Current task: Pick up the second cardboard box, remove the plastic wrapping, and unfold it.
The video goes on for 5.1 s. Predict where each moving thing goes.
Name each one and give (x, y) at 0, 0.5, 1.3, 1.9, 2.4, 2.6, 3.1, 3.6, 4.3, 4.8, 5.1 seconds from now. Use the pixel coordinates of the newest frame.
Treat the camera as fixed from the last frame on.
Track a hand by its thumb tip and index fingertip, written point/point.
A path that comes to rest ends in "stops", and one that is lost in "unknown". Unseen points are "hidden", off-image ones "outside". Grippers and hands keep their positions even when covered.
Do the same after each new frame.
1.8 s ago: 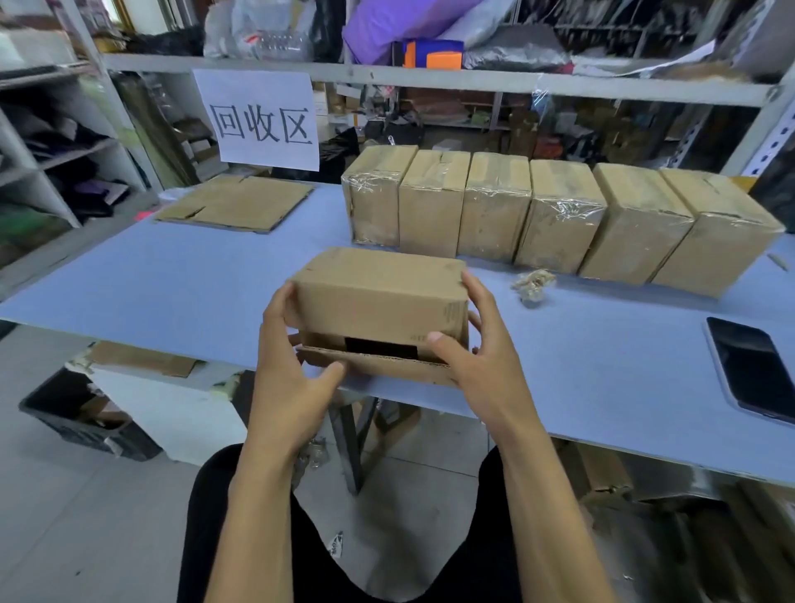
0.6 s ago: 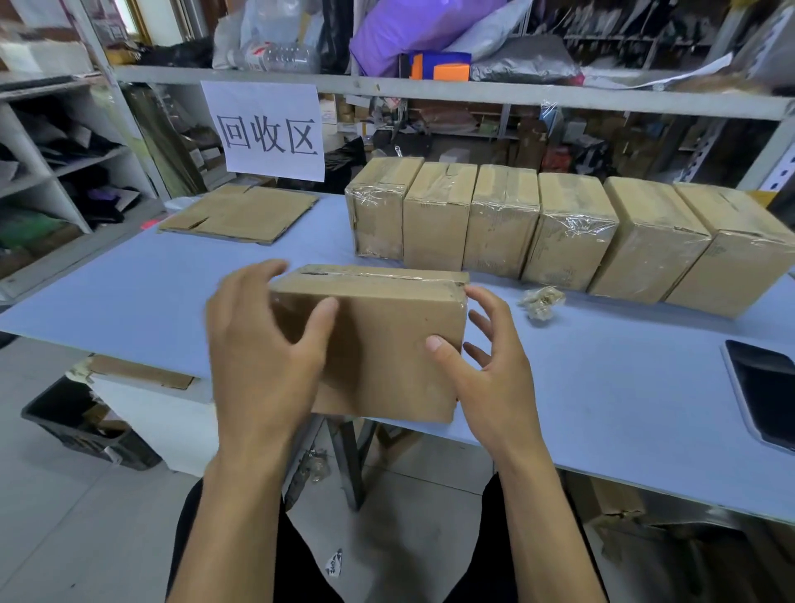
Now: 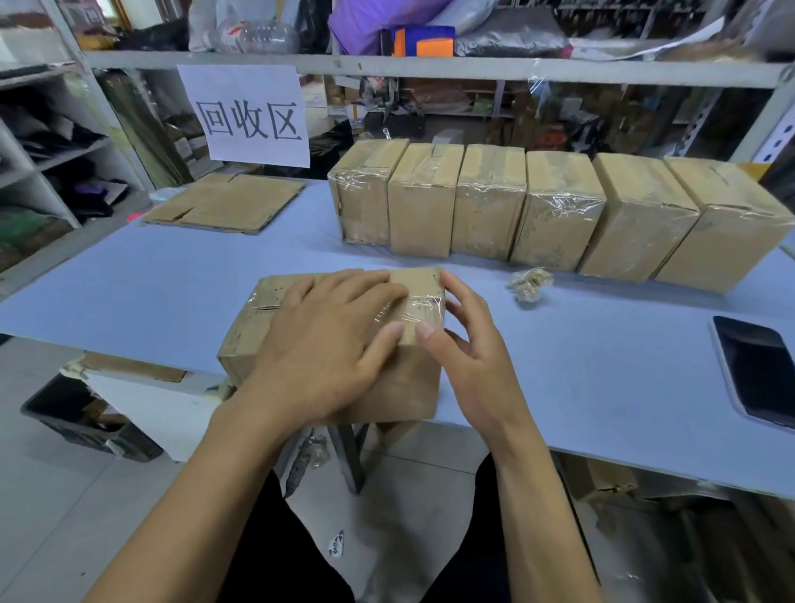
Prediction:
brown cardboard box: (338, 342) (347, 329) (380, 298) stops
clear packing tape strip: (412, 306) (439, 294) (451, 317) (439, 327) (438, 330) (441, 330) (440, 324) (439, 315) (437, 318) (442, 325) (443, 325)
left hand: (396, 323)/(404, 295) (438, 285)/(428, 269) (447, 337)/(439, 254) (443, 302)/(447, 300) (434, 297)/(432, 303) (429, 300)/(438, 301) (448, 301)/(441, 303) (450, 284)/(446, 294) (430, 287)/(435, 283) (430, 296)/(436, 294) (431, 319)/(439, 308)
right hand: (420, 325)/(435, 273) (443, 305)/(447, 269) (473, 300)/(467, 279) (466, 326)/(455, 286) (456, 324)/(449, 276) (457, 325)/(451, 277) (455, 322)/(449, 274) (443, 314)/(434, 308) (435, 306)/(434, 298) (450, 315)/(450, 325) (456, 324)/(458, 336)

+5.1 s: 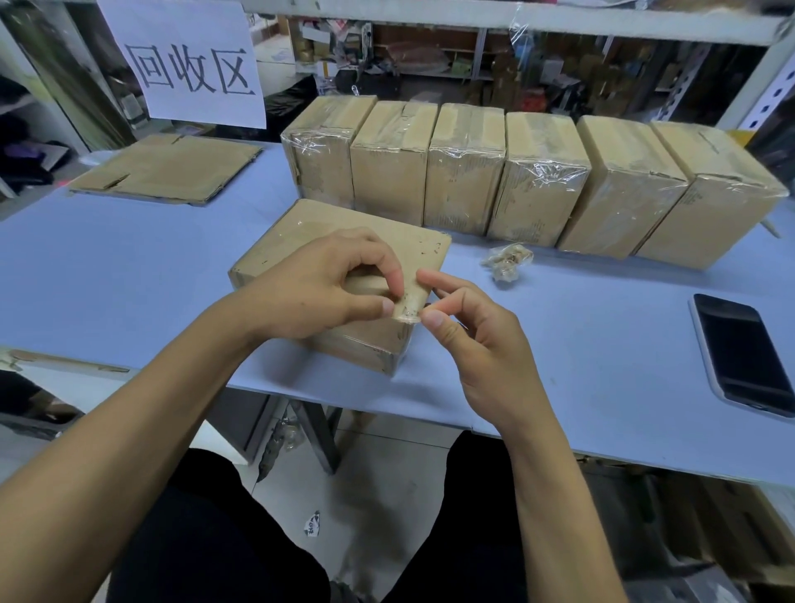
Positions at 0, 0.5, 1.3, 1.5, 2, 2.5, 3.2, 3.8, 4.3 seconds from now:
clear packing tape strip: (409, 316) (421, 328) (430, 329) (424, 331) (414, 325) (419, 333) (416, 317) stops
left hand: (395, 309)/(404, 296) (414, 333)/(404, 295) (409, 329)/(406, 290) (411, 328)/(407, 290) (411, 325)/(405, 291) (416, 322)/(408, 266) (416, 318)/(414, 270) stops
right hand: (424, 314)/(425, 329) (444, 325)/(443, 339) (472, 315)/(466, 333) (456, 311)/(459, 303) (421, 325)/(423, 333) (431, 282)/(410, 287) (424, 295)/(415, 293) (426, 312)/(413, 304) (420, 306)/(417, 301)

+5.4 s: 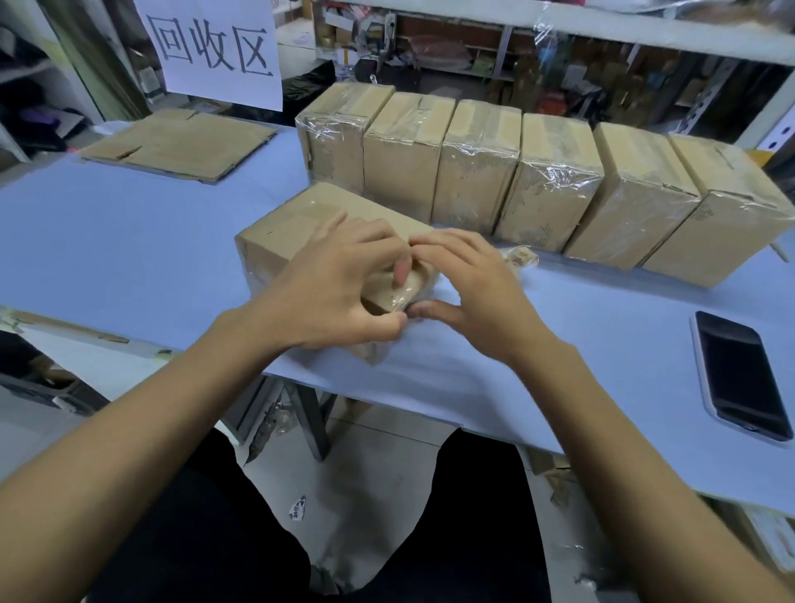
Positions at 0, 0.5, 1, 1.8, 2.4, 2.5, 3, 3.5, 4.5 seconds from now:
brown cardboard box: (342, 265) (352, 261) (352, 260) (356, 265) (352, 264) (352, 264) (366, 253) (429, 243) (452, 237)
clear packing tape strip: (400, 300) (318, 306) (318, 301) (309, 304) (298, 300) (297, 300) (304, 270) (412, 248) (449, 244)
left hand: (406, 317)/(399, 288) (339, 299)/(336, 290) (340, 296)/(338, 298) (321, 291)/(312, 297) (312, 294)/(306, 296) (308, 292)/(301, 296) (322, 272)/(307, 288) (405, 262)/(389, 267) (418, 244)/(437, 257)
right hand: (402, 303)/(407, 257) (365, 305)/(378, 274) (364, 305)/(377, 273) (361, 302)/(374, 272) (360, 303)/(374, 269) (362, 303)/(374, 270) (384, 289)/(404, 258) (433, 292)/(472, 218) (441, 298)/(464, 202)

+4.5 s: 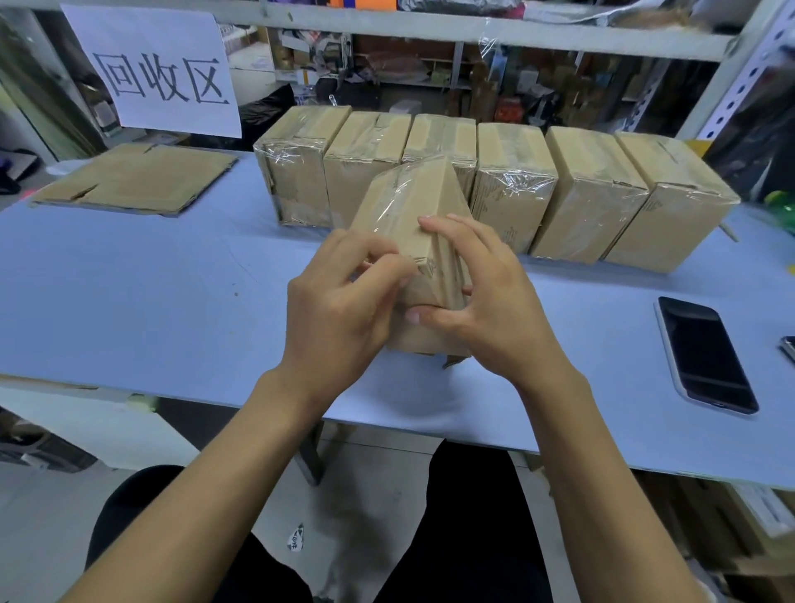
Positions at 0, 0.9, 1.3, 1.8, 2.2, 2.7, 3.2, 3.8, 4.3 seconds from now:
brown cardboard box: (414, 251) (411, 254) (413, 255) (429, 263) (438, 263) (420, 259) (358, 299) stops
clear packing tape strip: (411, 259) (407, 259) (410, 258) (406, 269) (413, 276) (400, 261) (337, 287) (330, 293) (313, 285)
left hand: (380, 262)/(401, 272) (438, 276)/(419, 276) (430, 274)/(428, 283) (424, 288)/(416, 299) (391, 304)/(385, 313) (394, 282)/(404, 279) (319, 300)/(328, 300) (345, 306)/(312, 306) (310, 291)/(296, 293)
right hand: (409, 313)/(422, 216) (414, 342)/(426, 215) (415, 340)/(429, 216) (436, 303)/(442, 235) (453, 302)/(474, 245) (424, 295)/(455, 240) (351, 335)/(390, 273) (356, 339)/(391, 282) (369, 339)/(395, 280)

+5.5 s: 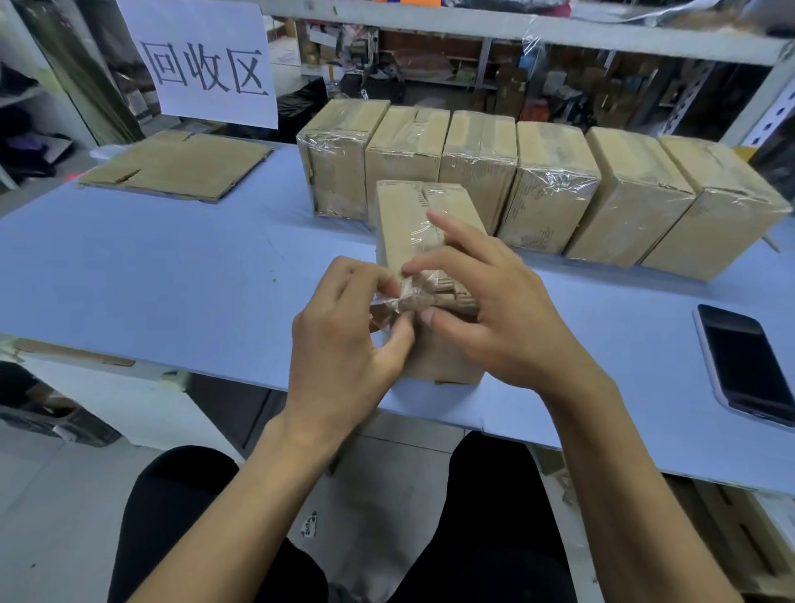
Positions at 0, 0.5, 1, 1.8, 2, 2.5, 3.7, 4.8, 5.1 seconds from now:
clear packing tape strip: (407, 296) (402, 288) (406, 283) (415, 269) (412, 285) (407, 272) (405, 266) (430, 267) (438, 264)
left hand: (403, 311)/(393, 296) (408, 338)/(410, 245) (409, 333)/(417, 257) (396, 317)/(408, 260) (378, 314)/(415, 252) (405, 330)/(391, 248) (385, 321)/(391, 261) (406, 340)/(398, 329) (399, 322)/(397, 325)
right hand: (428, 315)/(409, 274) (408, 317)/(428, 287) (401, 295)/(441, 284) (411, 283)/(442, 284) (424, 308)/(434, 278) (415, 278)/(420, 272) (414, 265)/(419, 271) (455, 265)/(456, 284) (460, 264)/(457, 281)

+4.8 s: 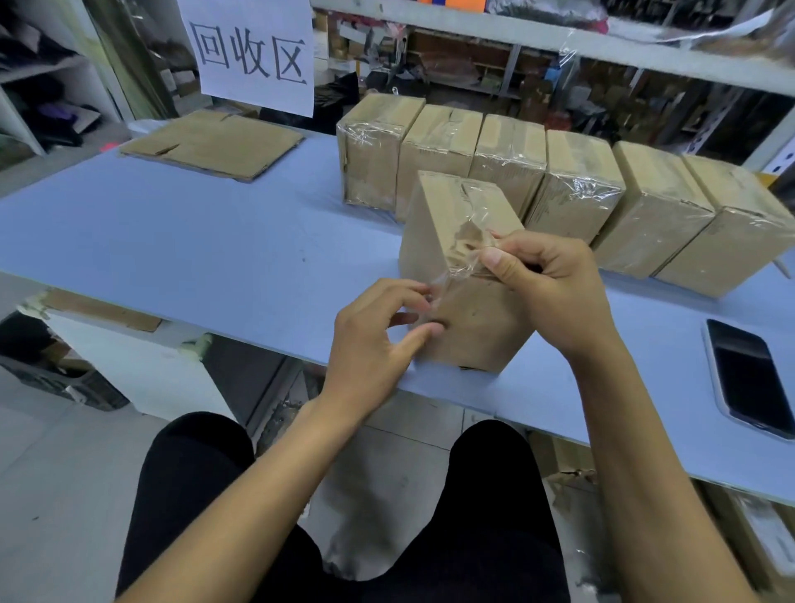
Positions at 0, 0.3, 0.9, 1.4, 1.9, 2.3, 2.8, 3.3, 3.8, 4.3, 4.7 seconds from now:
clear packing tape strip: (462, 255) (469, 253) (453, 257) (445, 258) (440, 262) (440, 259) (462, 241) (477, 247) (462, 235) (470, 230) (474, 222)
left hand: (432, 321)/(426, 310) (427, 305)/(425, 307) (420, 308)/(414, 308) (415, 297)/(408, 293) (404, 281)/(404, 315) (408, 280)/(416, 295) (451, 243)/(465, 225) (469, 249)/(483, 242) (466, 248)/(482, 217) (464, 224)/(468, 238) (464, 234)/(471, 225)
right hand: (486, 254)/(484, 273) (492, 254)/(485, 270) (476, 258)/(473, 270) (466, 260)/(468, 273) (462, 258)/(461, 271) (456, 260)/(456, 269) (461, 260)/(468, 273) (474, 260)/(491, 251) (472, 238)/(482, 228) (479, 239)/(474, 243) (476, 223)/(492, 223)

